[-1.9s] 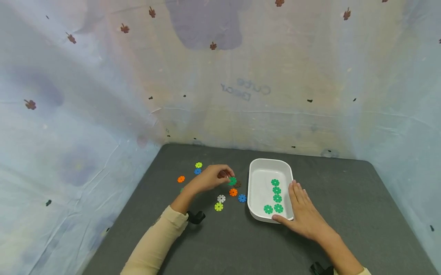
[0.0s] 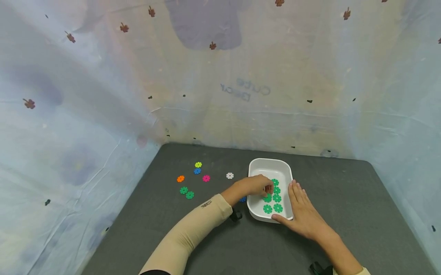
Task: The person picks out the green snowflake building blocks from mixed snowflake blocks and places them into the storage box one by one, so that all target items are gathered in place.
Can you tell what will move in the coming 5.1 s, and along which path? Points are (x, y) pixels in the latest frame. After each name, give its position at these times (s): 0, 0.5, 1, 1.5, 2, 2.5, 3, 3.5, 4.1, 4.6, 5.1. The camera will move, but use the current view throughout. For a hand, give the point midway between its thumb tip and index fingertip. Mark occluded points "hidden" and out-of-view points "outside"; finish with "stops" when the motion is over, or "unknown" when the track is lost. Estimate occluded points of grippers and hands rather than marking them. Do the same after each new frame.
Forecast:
green snowflake block: (184, 190) (184, 190) (184, 190) (184, 190) (184, 190) (184, 190) (184, 191) (190, 189) (215, 183) (241, 181) (260, 182)
left hand: (266, 196) (262, 187) (238, 182) (210, 183) (186, 189) (182, 191) (180, 191) (186, 188) (212, 182) (239, 180) (258, 182)

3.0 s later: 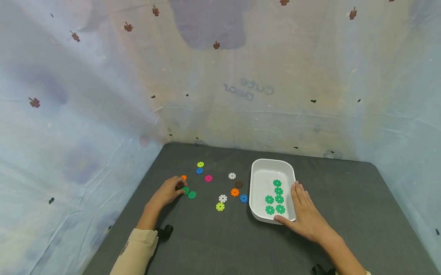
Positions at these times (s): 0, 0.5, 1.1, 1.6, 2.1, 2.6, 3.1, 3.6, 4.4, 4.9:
green snowflake block: (186, 190) (192, 189) (218, 182) (244, 181) (263, 183) (268, 185) (268, 189) stops
left hand: (183, 191) (189, 188) (215, 182) (242, 180) (261, 182) (267, 184) (268, 188) (268, 186) (238, 178) (209, 185)

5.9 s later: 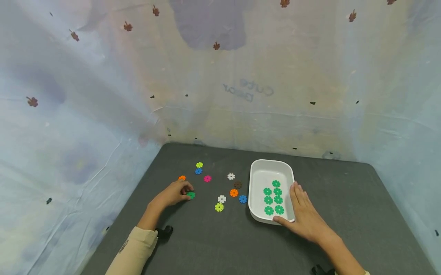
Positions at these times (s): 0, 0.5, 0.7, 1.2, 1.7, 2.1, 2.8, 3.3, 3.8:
green snowflake block: (191, 195) (191, 196) (192, 196) (208, 193) (229, 182) (245, 178) (267, 178) (267, 182) (267, 183)
left hand: (188, 196) (187, 197) (188, 196) (204, 191) (227, 181) (242, 176) (265, 176) (267, 178) (266, 179)

